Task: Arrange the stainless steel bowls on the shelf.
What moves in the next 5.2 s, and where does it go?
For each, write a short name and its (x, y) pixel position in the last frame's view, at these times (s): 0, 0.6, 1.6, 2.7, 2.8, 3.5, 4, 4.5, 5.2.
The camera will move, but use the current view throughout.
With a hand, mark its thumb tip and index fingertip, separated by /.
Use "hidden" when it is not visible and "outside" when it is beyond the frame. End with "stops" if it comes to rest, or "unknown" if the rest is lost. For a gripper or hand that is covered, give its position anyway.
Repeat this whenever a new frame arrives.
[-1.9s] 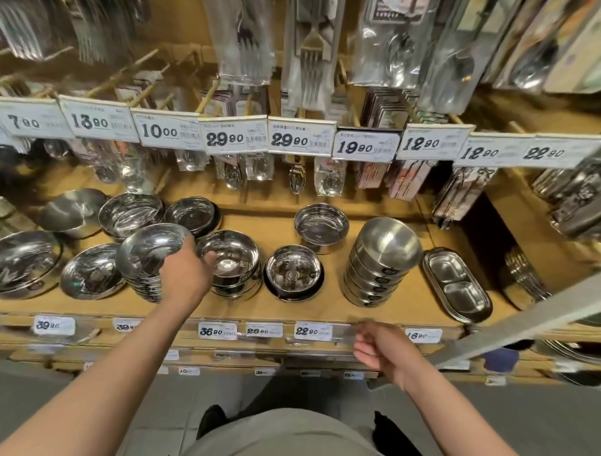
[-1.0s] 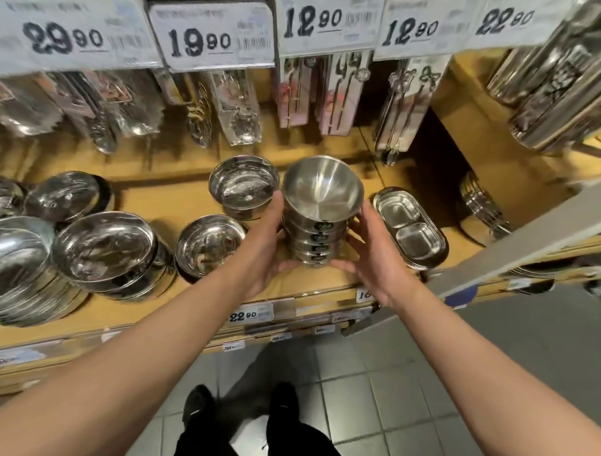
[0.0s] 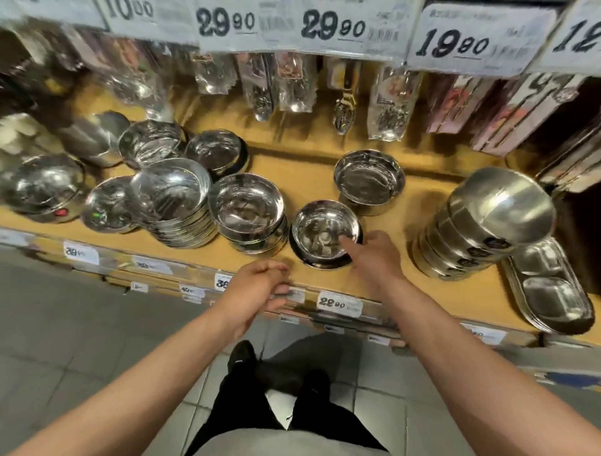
small polished steel bowl: (325, 229) (349, 250) (341, 245) (331, 246) stops
wide-rimmed shallow steel bowl: (319, 261) (311, 245) (171, 282) (114, 166) (124, 168) (140, 181) (145, 183) (124, 182) (136, 186)
wide-rimmed shallow steel bowl: (110, 205) (110, 205) (110, 205) (110, 205) (110, 205) (110, 205) (110, 205) (125, 205) (101, 153)
left hand: (284, 276)/(290, 270) (312, 256)/(317, 255) (165, 304)/(166, 274) (109, 189)/(130, 180) (111, 170)/(130, 178) (126, 190)/(131, 175) (132, 192)/(138, 177) (93, 217)/(86, 217) (46, 150)/(48, 142)
right hand: (341, 235)/(356, 239) (371, 264)/(366, 260) (348, 260)/(341, 261) (161, 191)/(178, 189) (176, 198)/(191, 195) (187, 196)/(187, 192) (180, 194)/(186, 187) (158, 193)/(171, 178) (155, 174)/(150, 178)

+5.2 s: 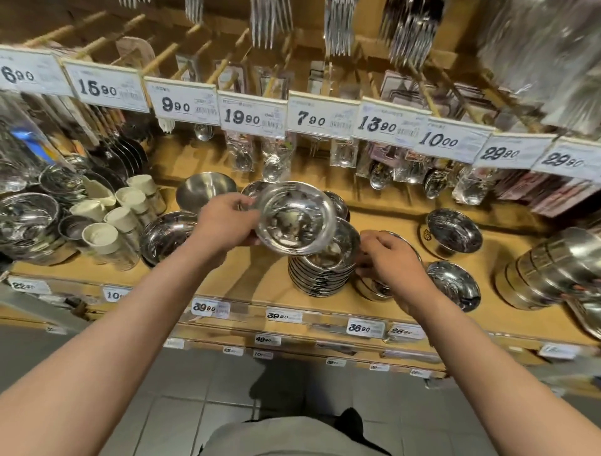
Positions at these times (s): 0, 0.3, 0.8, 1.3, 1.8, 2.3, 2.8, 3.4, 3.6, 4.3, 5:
wide-rimmed shallow steel bowl: (294, 218) (331, 231) (328, 238) stops
small polished steel bowl: (399, 250) (399, 250) (399, 250) (399, 250) (399, 250) (399, 250) (390, 258) (399, 259) (417, 240) (443, 255) (498, 271)
left hand: (260, 217)/(262, 210) (306, 211)/(309, 218) (297, 236)/(302, 225) (303, 242)/(299, 238) (293, 233)/(296, 239) (297, 234)/(295, 232) (348, 261)/(353, 257) (369, 287)/(379, 286) (380, 284)/(389, 287) (445, 265)/(438, 262) (453, 304)/(446, 311)
right hand: (362, 237)/(350, 240) (360, 241)/(356, 235) (363, 249)/(364, 256) (366, 241)/(362, 246) (360, 245)/(361, 246) (358, 244)/(359, 245) (413, 261)/(424, 264) (426, 260)/(419, 262) (444, 248)/(443, 248) (469, 261)/(457, 256) (524, 286)/(521, 280)

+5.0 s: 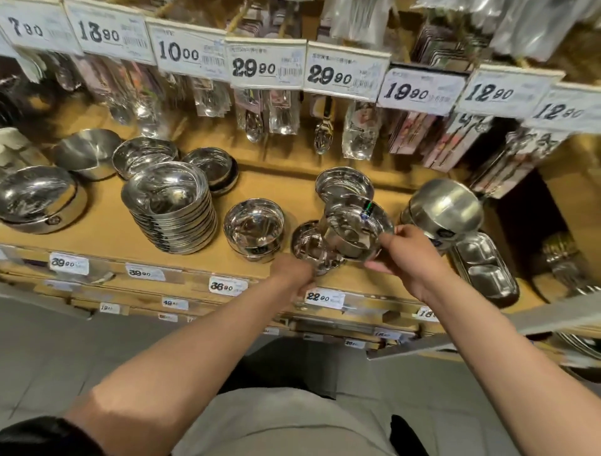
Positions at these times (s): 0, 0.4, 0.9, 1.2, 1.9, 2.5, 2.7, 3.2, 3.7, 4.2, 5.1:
small polished steel bowl: (313, 245) (323, 259) (327, 268) (327, 268) (327, 268) (327, 268) (327, 268) (327, 268) (327, 268) (327, 268) hidden
small polished steel bowl: (357, 227) (351, 227) (338, 239) (331, 235) (332, 227) (328, 242) (329, 242) (336, 243) (336, 230) (337, 229) (333, 234)
left hand: (316, 262)/(311, 270) (316, 268)/(314, 273) (296, 212)/(302, 232) (300, 230)/(310, 226) (313, 231)/(312, 233) (303, 231)/(296, 246) (305, 233)/(297, 246) (314, 235)/(303, 246) (306, 224)/(304, 238) (305, 228)/(307, 238) (206, 222)/(213, 225)
right hand: (374, 241)/(377, 236) (367, 238)/(372, 232) (362, 235)/(354, 238) (346, 218)/(348, 220) (346, 229)/(354, 224) (347, 247)/(343, 240) (348, 245)/(345, 242) (355, 245)/(351, 247) (355, 238)/(351, 238) (360, 238)/(352, 235) (267, 221)/(268, 215)

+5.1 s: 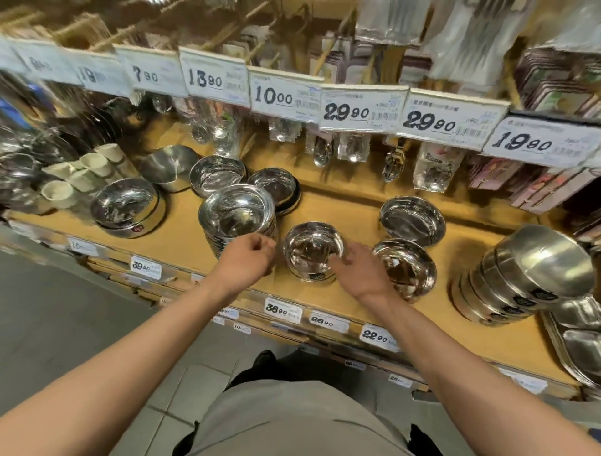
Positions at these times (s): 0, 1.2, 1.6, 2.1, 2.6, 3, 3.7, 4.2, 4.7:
small polished steel bowl: (313, 249) (409, 257) (410, 263) (413, 263) (417, 261) (418, 285) stops
small polished steel bowl: hidden (318, 257) (318, 257) (318, 257) (318, 257) (318, 257) (325, 275) (357, 245) (389, 245)
left hand: (270, 248)/(277, 252) (380, 254)/(380, 246) (381, 255)/(378, 249) (377, 257)/(379, 254) (377, 254)/(380, 253) (283, 273)/(284, 271) (308, 294)/(305, 272) (346, 274)/(333, 242) (361, 219)/(357, 215)
right hand: (330, 252)/(330, 244) (431, 266)/(429, 280) (433, 270)/(430, 282) (437, 269)/(428, 280) (439, 270)/(432, 284) (418, 316)/(412, 309) (343, 289)/(347, 286) (377, 267)/(385, 256) (424, 257)/(419, 243)

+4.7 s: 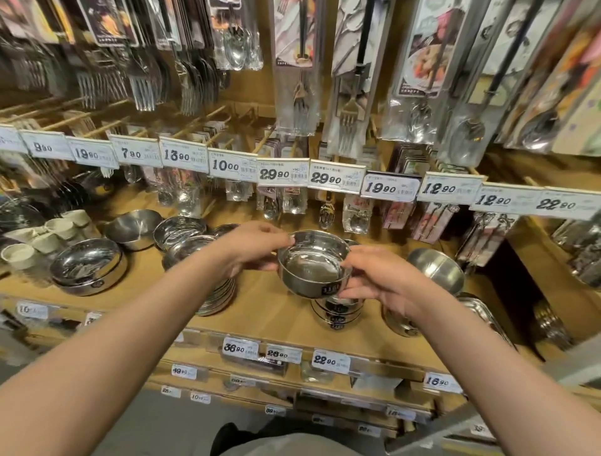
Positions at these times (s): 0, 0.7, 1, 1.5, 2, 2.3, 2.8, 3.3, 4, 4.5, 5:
small polished steel bowl: (315, 263) (344, 268) (342, 271) (342, 274) (343, 274) (342, 275) (340, 274) (293, 267) stops
medium polished steel bowl: (346, 248) (346, 248) (346, 248) (346, 248) (346, 248) (346, 248) (346, 248) (346, 248) (346, 260) (347, 252) (345, 234)
left hand: (293, 246)/(291, 245) (321, 266)/(325, 267) (317, 268)/(322, 271) (319, 268)/(326, 271) (323, 267)/(326, 268) (322, 266)/(322, 267) (314, 266)/(325, 275) (266, 263)/(278, 272) (242, 277)/(255, 283) (246, 288)/(257, 292) (232, 262)/(241, 260)
right hand: (340, 269)/(335, 259) (362, 275)/(355, 272) (359, 276)/(355, 274) (357, 279)/(357, 276) (360, 282)/(360, 276) (362, 281)/(361, 274) (365, 273)/(354, 275) (316, 266)/(306, 271) (347, 279)/(351, 278) (350, 272)/(348, 270) (361, 260)/(355, 258)

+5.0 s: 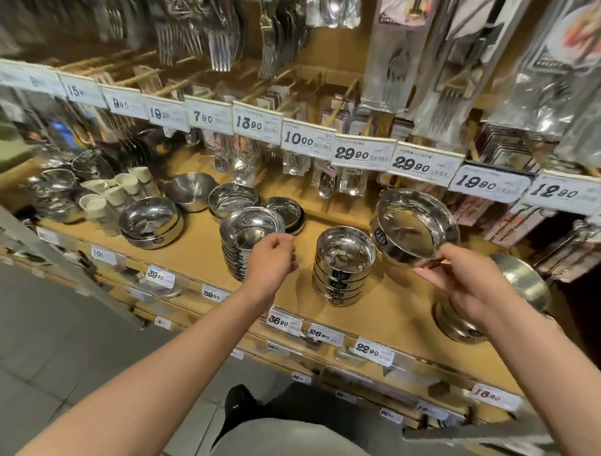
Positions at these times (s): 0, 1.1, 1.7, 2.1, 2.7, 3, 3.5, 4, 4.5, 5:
medium polished steel bowl: (413, 227) (86, 216) (153, 214) (134, 205) (114, 195) (89, 190) stops
large polished steel bowl: (148, 218) (148, 218) (148, 218) (148, 218) (148, 218) (148, 218) (150, 218) (151, 219) (150, 203) (187, 220)
left hand: (289, 240)/(298, 240) (144, 255)/(145, 248) (175, 259)/(176, 252) (177, 256)/(175, 248) (181, 251)/(183, 248) (155, 248)/(159, 250) (130, 226)/(127, 226) (132, 226)/(126, 229) (123, 207)/(127, 204) (162, 228)/(171, 218)
right hand: (430, 259)/(421, 254) (157, 255)/(172, 265) (191, 269)/(209, 261) (193, 264)/(205, 261) (192, 260)/(198, 253) (187, 270)/(198, 260) (168, 241)/(184, 236) (169, 259)/(176, 252) (167, 229)/(173, 223) (184, 240)/(190, 223)

